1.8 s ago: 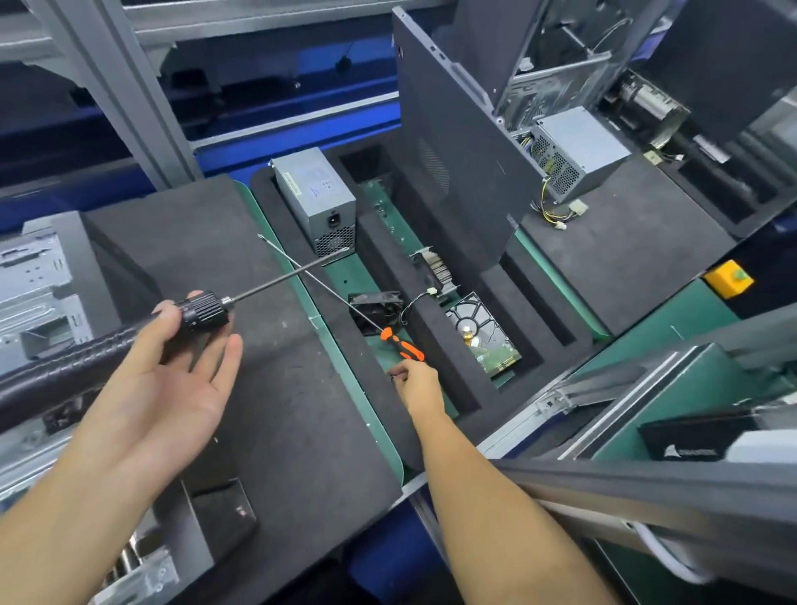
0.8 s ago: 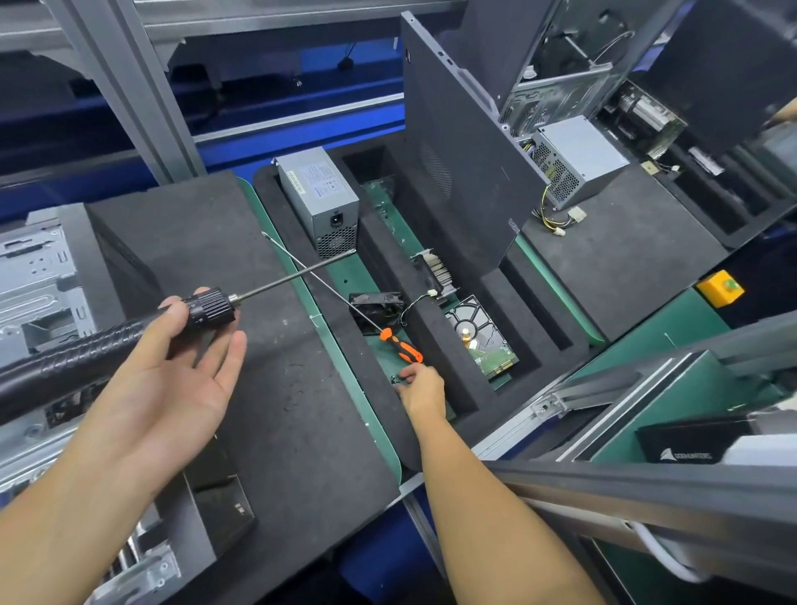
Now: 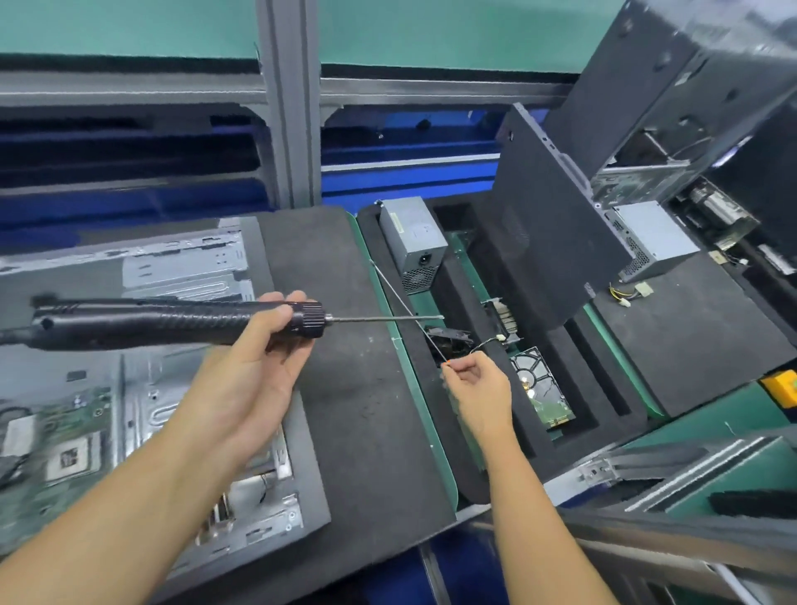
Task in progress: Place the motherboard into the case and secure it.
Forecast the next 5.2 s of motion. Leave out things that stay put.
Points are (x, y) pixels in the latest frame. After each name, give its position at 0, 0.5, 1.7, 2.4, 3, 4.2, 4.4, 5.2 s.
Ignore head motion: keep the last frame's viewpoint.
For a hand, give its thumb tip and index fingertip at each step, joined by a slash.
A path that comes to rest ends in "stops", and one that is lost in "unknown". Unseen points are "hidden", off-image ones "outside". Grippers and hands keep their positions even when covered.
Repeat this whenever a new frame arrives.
black electric screwdriver: (193, 322) outside outside outside outside outside outside outside
small screw: (443, 363) (247, 392) (55, 372) (66, 374) (61, 373) (94, 390) (70, 423) hidden
left hand: (290, 310)/(282, 297) outside outside outside outside outside outside outside
right hand: (444, 372)/(451, 374) (260, 393)/(242, 386) (71, 378)/(45, 366) (64, 389)/(48, 378) (76, 384)/(43, 374) (114, 398)/(83, 391) (93, 429)/(51, 419) (74, 503)/(82, 499)

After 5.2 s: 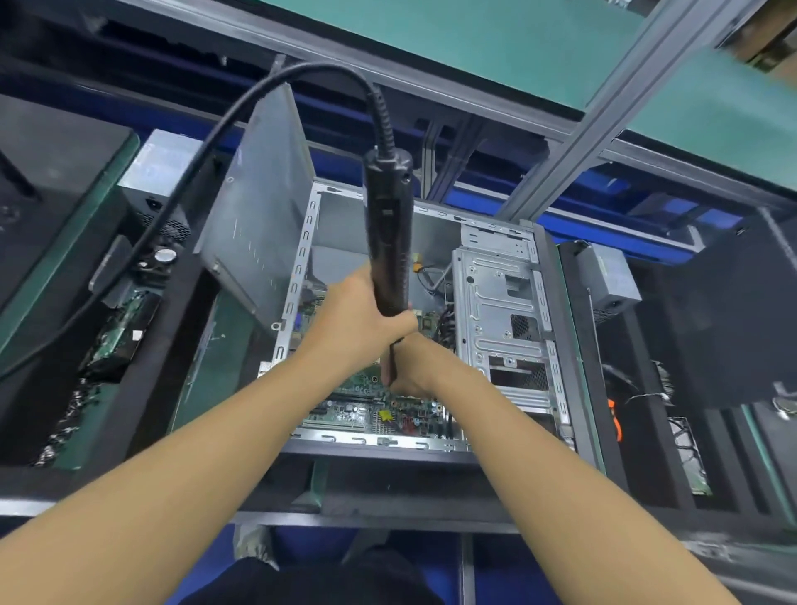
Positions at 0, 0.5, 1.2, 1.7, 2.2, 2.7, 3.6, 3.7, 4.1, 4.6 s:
black electric screwdriver: (390, 243) (392, 254) (405, 259) (408, 267) (425, 281) (442, 291) (397, 161) (437, 212) (543, 317) (594, 335)
left hand: (410, 314)/(401, 293) (414, 322)/(405, 306) (421, 333)/(427, 289) (422, 337)/(424, 296) (422, 358)/(416, 343) (432, 369)/(428, 355) (481, 197)/(499, 187) (511, 244)/(525, 232) (605, 341)/(600, 319) (616, 342)/(625, 330)
right hand: (398, 379)/(392, 378) (412, 362)/(411, 300) (392, 308)/(411, 246) (398, 315)/(415, 253) (394, 306)/(427, 272) (408, 317)/(439, 287) (685, 299)/(671, 294) (708, 333)/(695, 330) (681, 446)/(680, 434) (606, 455)/(597, 445)

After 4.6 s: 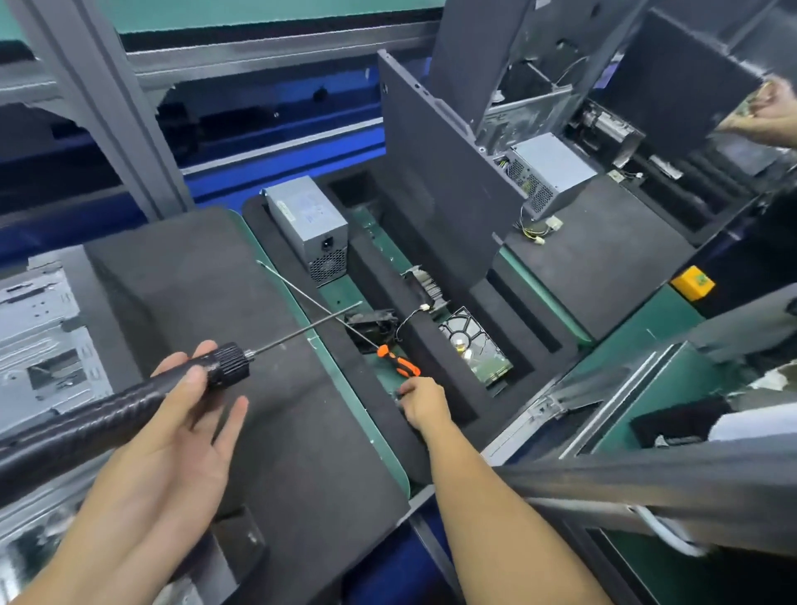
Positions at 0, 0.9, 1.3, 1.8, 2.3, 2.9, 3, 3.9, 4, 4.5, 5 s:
black electric screwdriver: (112, 418) (94, 415) (87, 417) outside outside hidden hidden hidden hidden outside outside
small screw: hidden hidden hidden (385, 368) (155, 411) outside outside outside outside hidden hidden
left hand: (197, 377)/(180, 363) (192, 364)/(174, 354) (192, 366)/(174, 352) (116, 382)/(99, 363) outside unknown
right hand: (409, 401)/(400, 395) (404, 400)/(404, 393) (407, 400)/(403, 398) (388, 376)/(392, 377) (167, 424)/(144, 416) outside outside outside outside outside unknown

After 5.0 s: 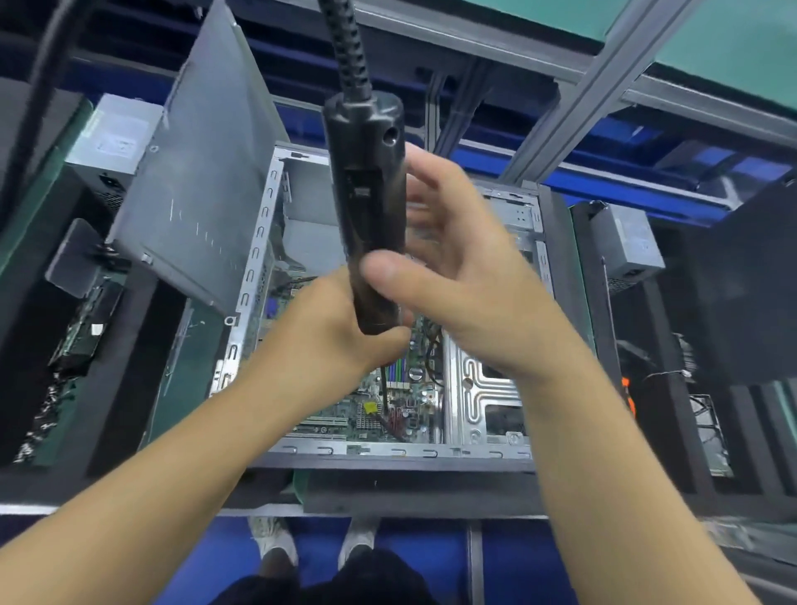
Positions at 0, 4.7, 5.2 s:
left hand: (409, 332)/(403, 313) (388, 419)/(394, 402) unknown

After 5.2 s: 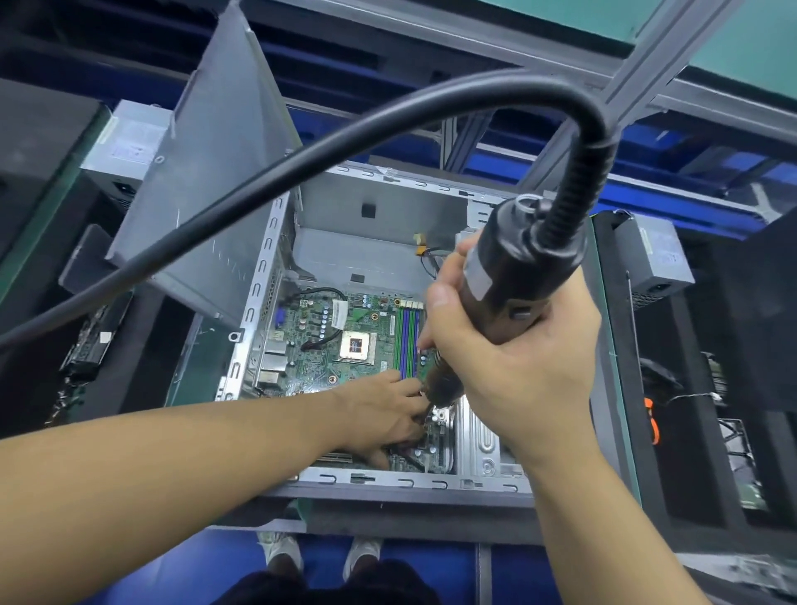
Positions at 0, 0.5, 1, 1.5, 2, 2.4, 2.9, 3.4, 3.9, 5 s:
black electric screwdriver: hidden (495, 278) (487, 229) (496, 192) (465, 210) (486, 213) (494, 199) (501, 181) (491, 151) hidden
black cable with yellow connector: (405, 456) (404, 457) (401, 462) (417, 342) (391, 369) (391, 353) (386, 419) (383, 418) (384, 419) (382, 425)

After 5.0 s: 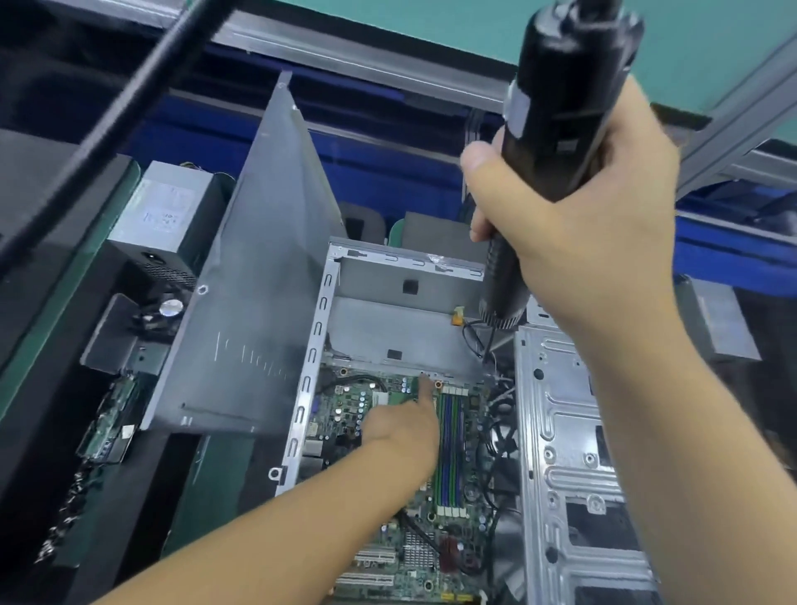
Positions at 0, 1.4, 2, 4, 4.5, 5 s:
black electric screwdriver: hidden (561, 269) (554, 276) (359, 502) (365, 491) (370, 481)

